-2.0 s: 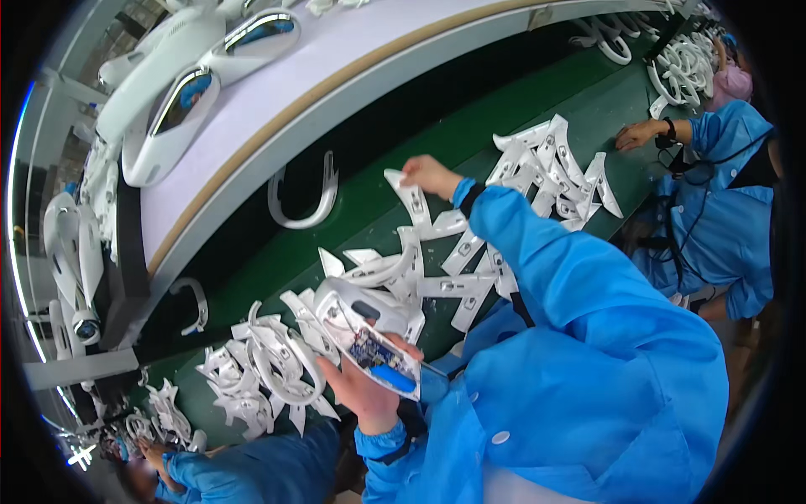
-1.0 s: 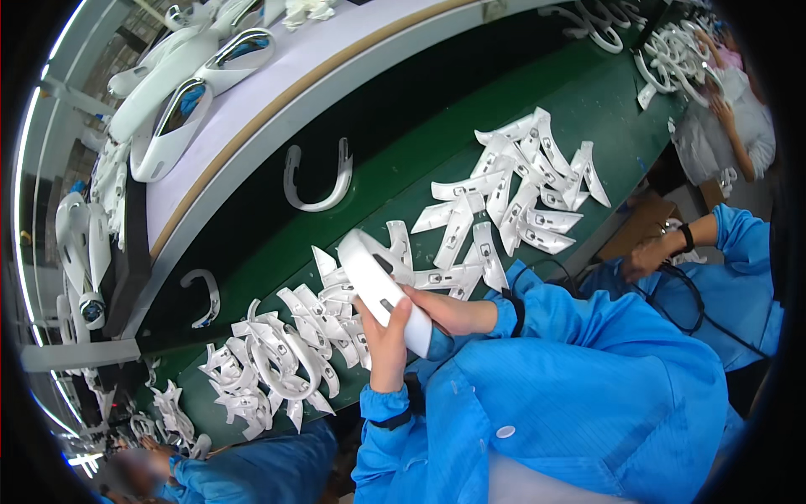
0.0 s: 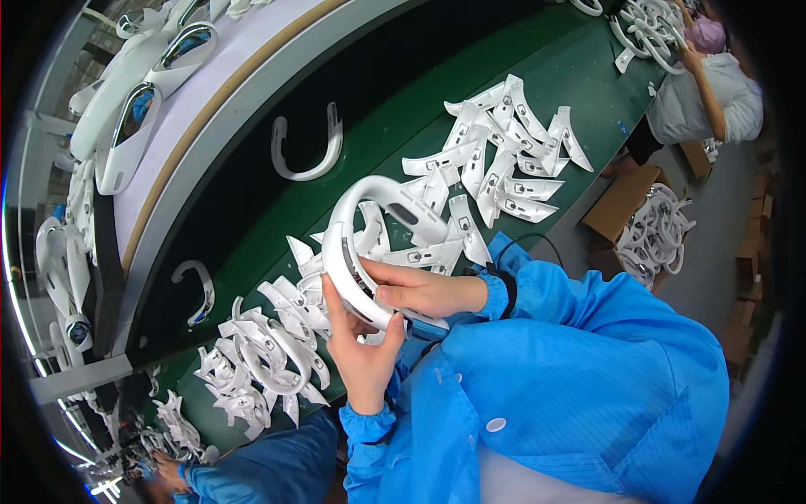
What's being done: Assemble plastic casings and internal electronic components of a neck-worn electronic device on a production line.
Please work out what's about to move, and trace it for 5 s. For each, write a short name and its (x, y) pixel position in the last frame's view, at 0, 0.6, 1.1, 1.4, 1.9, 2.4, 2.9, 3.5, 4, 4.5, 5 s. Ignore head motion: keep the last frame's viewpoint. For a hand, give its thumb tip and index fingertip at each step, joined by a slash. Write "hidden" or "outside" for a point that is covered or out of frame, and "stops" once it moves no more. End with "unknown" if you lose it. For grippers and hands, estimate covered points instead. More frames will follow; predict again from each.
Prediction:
white U-shaped neck device: (346, 214) (339, 228) (327, 259) (325, 253) (313, 246) (316, 248) (299, 239) (303, 237) (316, 250) (295, 254) (308, 239)
white slotted cover panel: (349, 280) (351, 290) (352, 311) (358, 333) (359, 336) (361, 339) (345, 325) (336, 316) (368, 300) (390, 286) (386, 296)
left hand: (390, 318)/(323, 276) (388, 314)/(322, 279) (283, 283)/(303, 265) (272, 295)/(313, 265) (258, 284)/(304, 261) (262, 304)/(300, 273) (248, 298)/(285, 269) (265, 330)/(282, 296) (290, 324)/(316, 291) (372, 292)/(364, 266) (355, 287)/(387, 279)
right hand: (378, 296)/(345, 261) (375, 298)/(349, 260) (383, 346)/(348, 299) (369, 341)/(358, 328) (378, 337)/(369, 335) (360, 335)/(360, 337) (355, 319)/(361, 332) (351, 329)/(323, 297) (332, 257)/(328, 269) (343, 222)/(348, 261) (356, 234)/(350, 256)

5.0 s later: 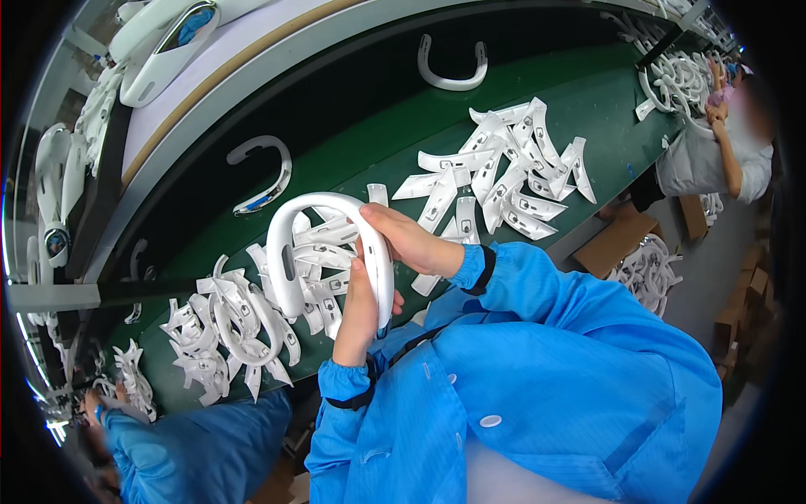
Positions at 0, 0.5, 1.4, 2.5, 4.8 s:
white U-shaped neck device: (315, 202) (309, 204) (276, 208) (328, 199) (434, 61)
white slotted cover panel: (380, 275) (387, 273) (363, 268) (332, 255) hidden
left hand: (352, 259)/(382, 261) (345, 255)/(395, 255) (329, 258)/(352, 241) (317, 264)/(372, 273) (229, 363)/(234, 368)
right hand: (366, 205)/(353, 227) (361, 185)/(349, 227) (350, 219)/(332, 217) (346, 246)/(323, 217) (530, 71)/(526, 69)

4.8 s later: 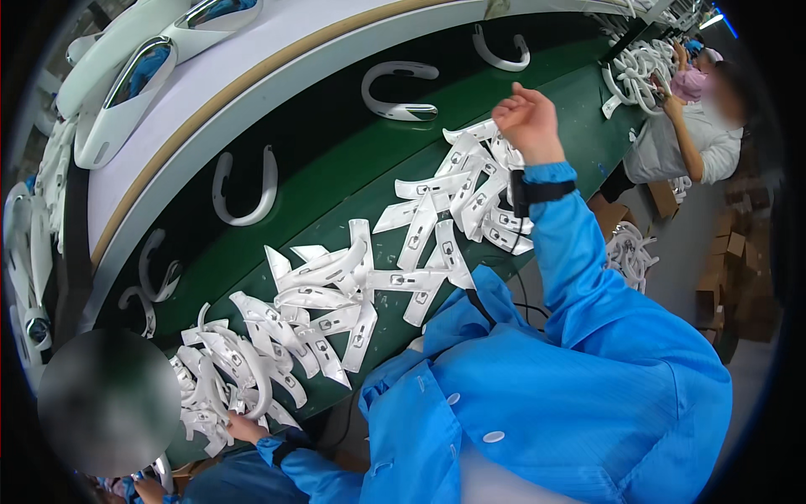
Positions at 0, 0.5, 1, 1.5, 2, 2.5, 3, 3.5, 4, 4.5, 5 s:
white U-shaped neck device: (256, 384) (230, 389) (301, 339) (326, 338) (326, 340) (317, 345) (322, 340) (321, 339) (324, 331) (328, 332) (316, 348)
left hand: (229, 409)/(235, 412) (229, 428)/(203, 409) (227, 381)/(224, 343) (277, 339)/(331, 307) (281, 350)/(328, 301) (294, 355)/(316, 301) (300, 354)/(311, 299) (302, 351)/(318, 296) (306, 339)/(315, 288) (291, 342)/(325, 294) (261, 362)/(315, 322)
right hand: (513, 89)/(508, 87) (409, 214)/(394, 206) (358, 351)/(341, 328) (390, 351)/(384, 344) (383, 342)/(371, 335) (390, 348)/(383, 342) (394, 345)/(385, 341) (389, 341)/(381, 335) (394, 334)/(387, 327) (400, 323)/(391, 318) (397, 206)/(393, 205)

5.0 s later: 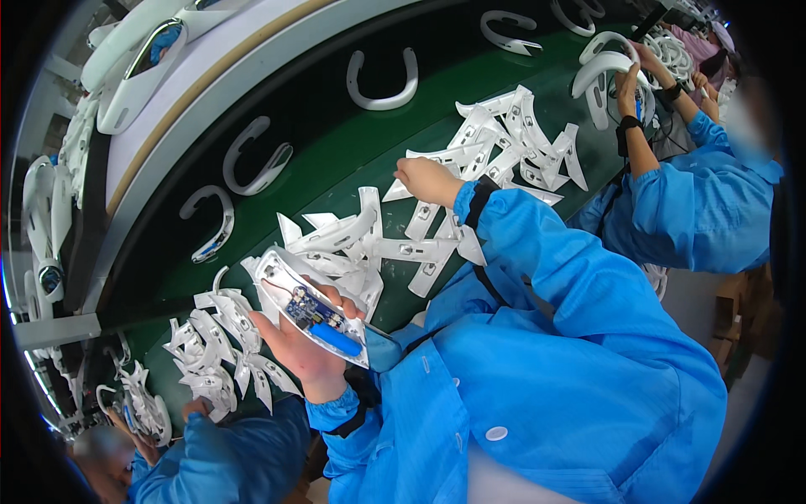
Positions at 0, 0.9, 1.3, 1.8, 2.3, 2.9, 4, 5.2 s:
white U-shaped neck device: (302, 300) (315, 287) (320, 289) (321, 286) (317, 287) (313, 285) (298, 300) (298, 294)
white slotted cover panel: (413, 249) (413, 249) (413, 249) (413, 249) (413, 249) (413, 249) (413, 249) (371, 244)
left hand: (251, 312)/(305, 275) (267, 295)/(325, 254) (266, 303)/(324, 254) (262, 308)/(319, 253) (261, 312)/(315, 258) (259, 314)/(313, 259) (245, 320)/(308, 277) (247, 310)/(301, 272)
right hand: (405, 176)/(402, 175) (357, 313)/(338, 297) (361, 322)/(346, 308) (363, 324)/(344, 307) (362, 327)/(348, 314) (358, 332)/(343, 314) (374, 230)/(363, 220) (398, 253)/(389, 249)

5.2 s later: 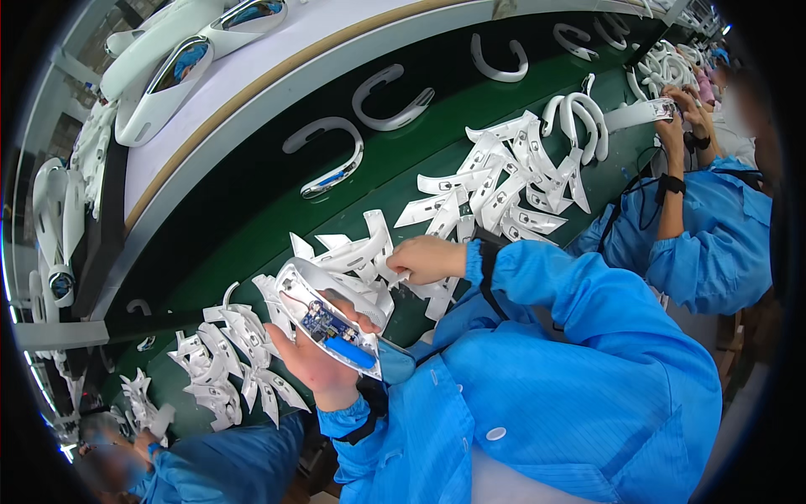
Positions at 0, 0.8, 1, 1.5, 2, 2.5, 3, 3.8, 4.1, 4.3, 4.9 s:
white U-shaped neck device: (317, 312) (360, 319) (346, 297) (402, 301) (392, 249) (393, 230) (400, 195) (383, 223) (355, 253) (343, 252) (353, 250)
white slotted cover panel: (394, 268) (374, 291) (399, 253) (534, 291) (454, 285) (460, 268) (444, 259) (443, 293) (397, 334) (366, 351) (379, 355)
left hand: (266, 326)/(322, 291) (321, 293)/(347, 266) (305, 295)/(357, 263) (359, 288)/(408, 267) (414, 296)/(411, 271) (416, 296)/(373, 272) (403, 300)/(350, 266) (391, 299)/(363, 264) (301, 261)/(314, 248) (295, 260)/(327, 250) (304, 262)/(335, 259)
right hand: (410, 275)/(401, 270) (415, 315)/(387, 294) (425, 232)/(413, 218) (409, 245)/(433, 233) (417, 225)/(394, 224) (406, 258)/(375, 258) (401, 266)/(379, 236) (394, 281)/(377, 249) (388, 342)/(364, 299) (390, 353)/(362, 320) (382, 337)/(375, 334)

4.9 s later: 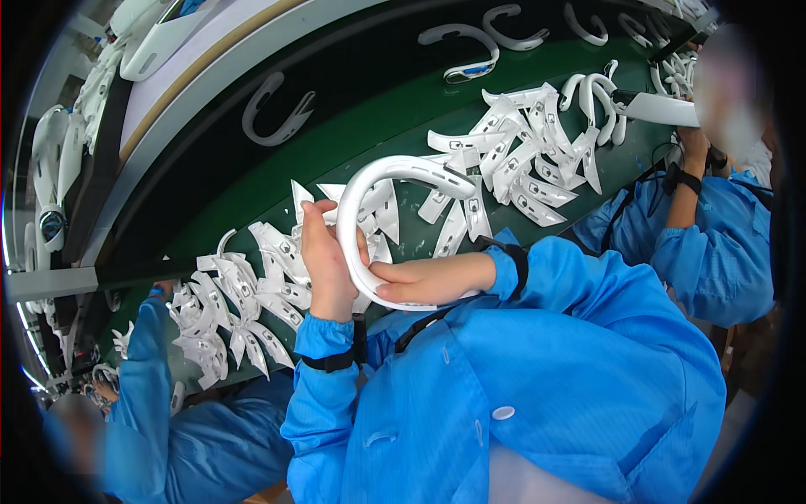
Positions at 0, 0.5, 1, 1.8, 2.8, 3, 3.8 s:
white U-shaped neck device: (355, 195) (349, 208) (350, 208) (347, 216) (371, 209) (358, 217) hidden
white slotted cover panel: (375, 290) (373, 315) (370, 310) (365, 308) (390, 296) (383, 287) hidden
left hand: (302, 205)/(335, 205) (291, 219)/(329, 202) (285, 251)/(322, 232) (294, 217)/(328, 220) (306, 255)/(378, 253) (306, 252)/(375, 236) (397, 246)/(401, 230)
right hand: (379, 291)/(371, 288) (380, 314)/(372, 315) (369, 299)/(366, 309) (377, 306)/(387, 317) (389, 289)/(366, 268) (403, 276)/(375, 275) (418, 173)/(398, 201)

